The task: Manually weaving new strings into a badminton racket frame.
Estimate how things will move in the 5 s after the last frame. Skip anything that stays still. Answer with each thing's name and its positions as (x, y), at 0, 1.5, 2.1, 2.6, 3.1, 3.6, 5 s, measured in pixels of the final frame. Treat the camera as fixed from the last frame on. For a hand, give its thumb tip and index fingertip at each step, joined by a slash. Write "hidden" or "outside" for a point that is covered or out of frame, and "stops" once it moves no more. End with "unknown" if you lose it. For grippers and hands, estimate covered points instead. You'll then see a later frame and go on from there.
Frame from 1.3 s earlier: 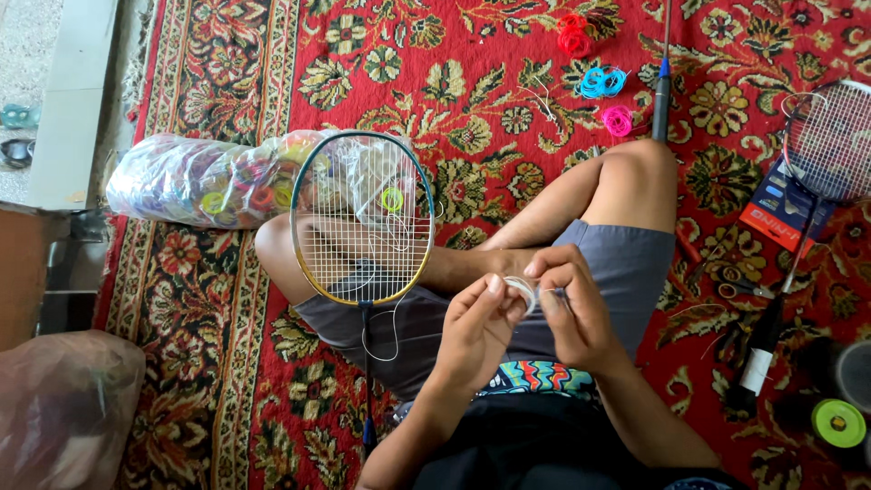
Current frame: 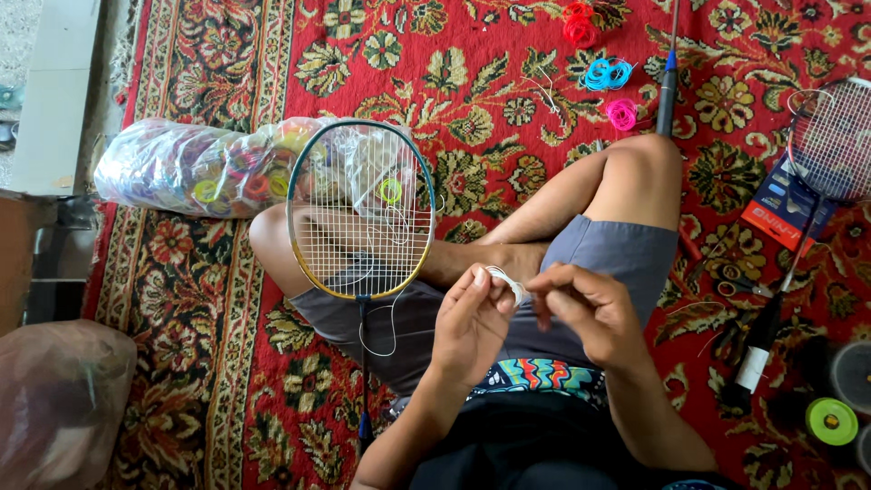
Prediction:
white racket string coil: (505, 284) (517, 291) (515, 287) (498, 266) (524, 303) (540, 317) (505, 297)
left hand: (482, 272)/(490, 281) (498, 269)/(514, 280) (493, 272)/(499, 290) (492, 272)/(491, 271) (513, 287)/(519, 289) (529, 301)/(535, 308) (494, 290)/(506, 293)
right hand: (547, 291)/(532, 292) (533, 291)/(528, 286) (588, 257)/(580, 264) (530, 319)/(525, 328) (550, 308)/(537, 308) (554, 337)/(546, 332) (534, 326)/(536, 333)

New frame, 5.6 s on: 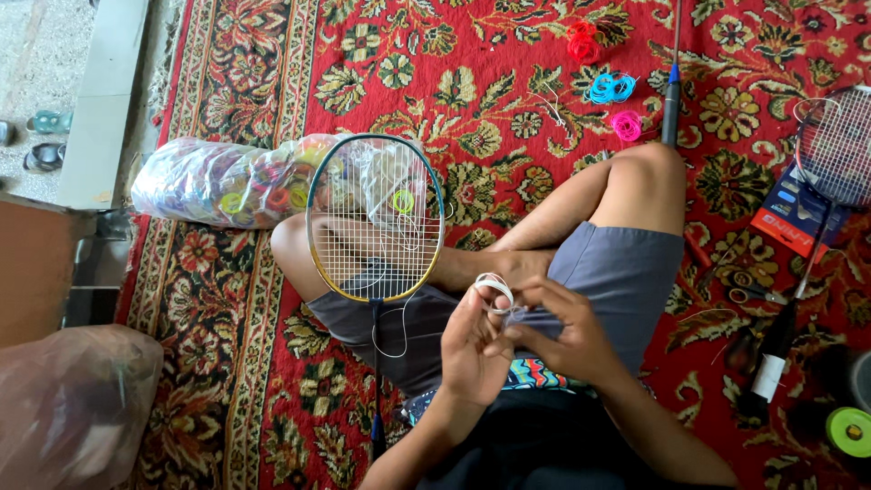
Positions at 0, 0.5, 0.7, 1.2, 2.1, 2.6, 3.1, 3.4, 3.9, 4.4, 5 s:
white racket string coil: (493, 294) (498, 314) (482, 277) (492, 286) (444, 287) (508, 316) (471, 295) (433, 251) (449, 265) (517, 281) (458, 265)
left hand: (474, 291)/(485, 294) (500, 315)/(509, 311) (489, 298)/(490, 274) (500, 300)/(504, 298) (430, 295)/(448, 261) (498, 325)/(507, 317) (472, 306)/(476, 288) (440, 267)/(442, 232) (440, 264)/(451, 255) (522, 288)/(519, 275) (454, 268)/(454, 246)
right hand: (511, 322)/(512, 311) (601, 299)/(588, 305) (595, 333)/(586, 337) (612, 299)/(631, 252) (666, 305)/(653, 324) (541, 320)/(533, 326) (653, 275)/(646, 272) (673, 296)/(666, 295) (770, 251)/(756, 253) (645, 291)/(655, 246) (691, 268)/(685, 249)

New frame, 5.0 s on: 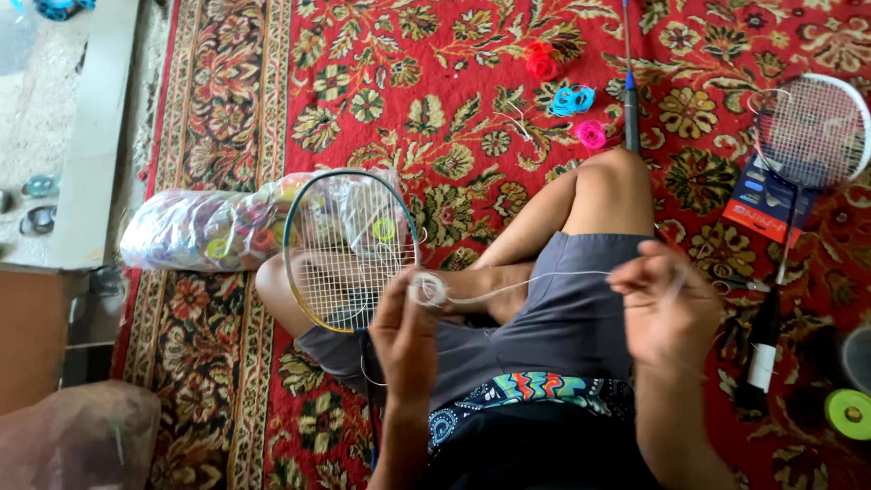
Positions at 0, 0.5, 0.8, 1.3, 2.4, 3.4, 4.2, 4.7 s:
white racket string coil: (429, 290) (421, 280) (490, 299) (492, 322) (504, 319) (503, 310) (476, 302) (438, 298)
left hand: (423, 293)/(423, 272) (406, 289)/(400, 269) (472, 302)/(460, 273) (499, 326)/(489, 293) (498, 319)/(500, 309) (505, 315)/(502, 303) (477, 308)/(470, 314) (438, 308)/(432, 312)
right hand: (650, 270)/(643, 252) (686, 288)/(653, 248) (595, 308)/(596, 266) (562, 313)/(546, 296) (534, 315)/(520, 316) (520, 319)/(516, 320) (535, 367)/(565, 371) (571, 302)/(567, 280)

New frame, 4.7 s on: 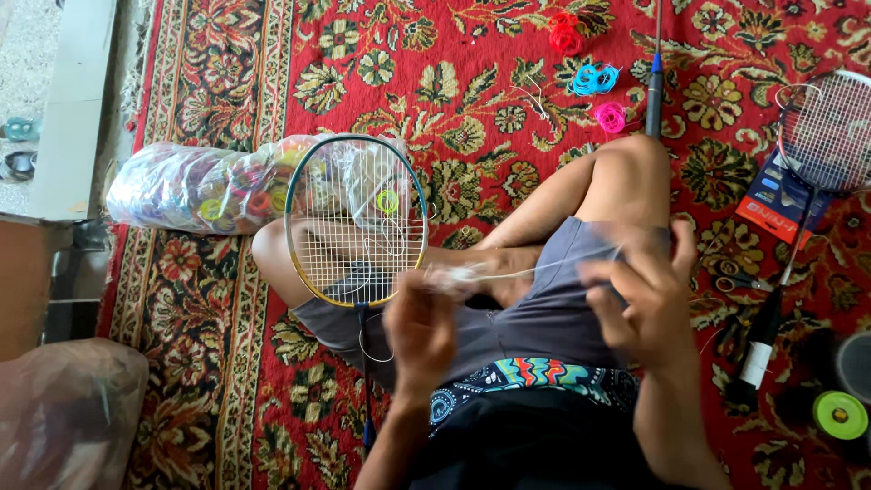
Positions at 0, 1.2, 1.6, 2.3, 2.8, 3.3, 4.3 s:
white racket string coil: (452, 279) (351, 244) (540, 278) (610, 289) (616, 313) (617, 291) (522, 296)
left hand: (451, 289)/(445, 293) (343, 252)/(351, 249) (532, 284)/(527, 276) (505, 326)/(523, 278) (405, 310)/(399, 307) (319, 296)/(293, 285) (518, 337)/(507, 345)
right hand: (594, 292)/(589, 268) (755, 262)/(760, 244) (567, 296)/(570, 256) (636, 255)/(629, 236) (803, 244)/(808, 226) (865, 259)/(851, 256) (636, 362)/(626, 313)

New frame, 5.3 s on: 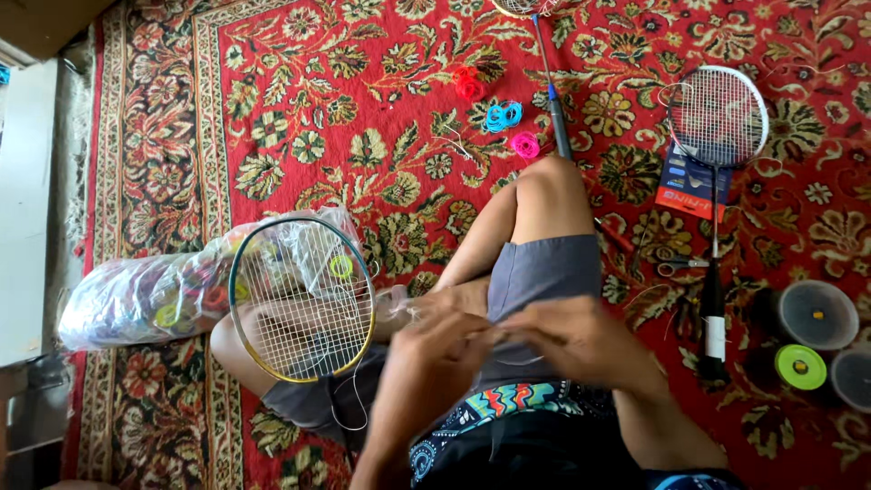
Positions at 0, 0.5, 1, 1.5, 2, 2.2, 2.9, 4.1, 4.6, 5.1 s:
white racket string coil: (483, 333) (541, 275) (455, 328) (514, 286) (511, 276) (482, 269) (428, 179) (435, 254) (489, 242) (491, 230)
large black-handled scissors: hidden hidden hidden hidden hidden hidden hidden (535, 208) (610, 224) (598, 280)
left hand: (489, 331)/(483, 333) (334, 323)/(336, 318) (481, 347)/(467, 347) (491, 299)/(495, 297) (502, 278)/(507, 279) (512, 280)/(499, 288) (488, 193)/(499, 194) (488, 253)/(490, 249) (554, 241)/(556, 232) (584, 252)/(584, 254)
right hand: (521, 336)/(507, 320) (675, 227)/(664, 218) (508, 344)/(494, 323) (559, 323)/(552, 316) (651, 290)/(636, 289) (614, 292)/(602, 291) (483, 187)/(483, 182) (598, 223)/(600, 210) (612, 241)/(616, 252) (580, 320)/(623, 302)

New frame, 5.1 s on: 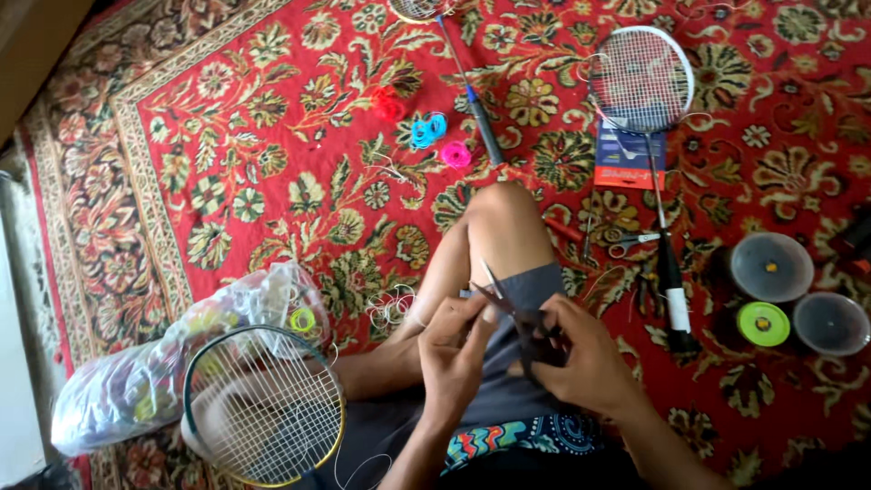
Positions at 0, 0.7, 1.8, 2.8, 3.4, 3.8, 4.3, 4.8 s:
white racket string coil: (395, 308) (392, 336) (328, 361) (376, 357) (362, 366) (370, 348) (370, 348) (380, 341)
teal and yellow badminton racket: (264, 407) (264, 407) (264, 407) (354, 382) (372, 375) (361, 375) (355, 377) (369, 373)
large black-handled scissors: (521, 321) (519, 313) (558, 294) stops
left hand: (489, 310)/(494, 308) (478, 336)/(481, 315) (352, 413)/(351, 419) (392, 435)/(361, 407) (322, 337)/(305, 327) (310, 344)/(284, 342) (302, 348)/(275, 349) (302, 353)/(272, 354)
right hand: (510, 368)/(548, 341) (516, 352)/(557, 345) (412, 389)/(405, 389) (408, 364)/(406, 365) (403, 399)/(401, 399) (417, 380)/(414, 382) (420, 379)/(417, 381) (428, 374)/(425, 362)

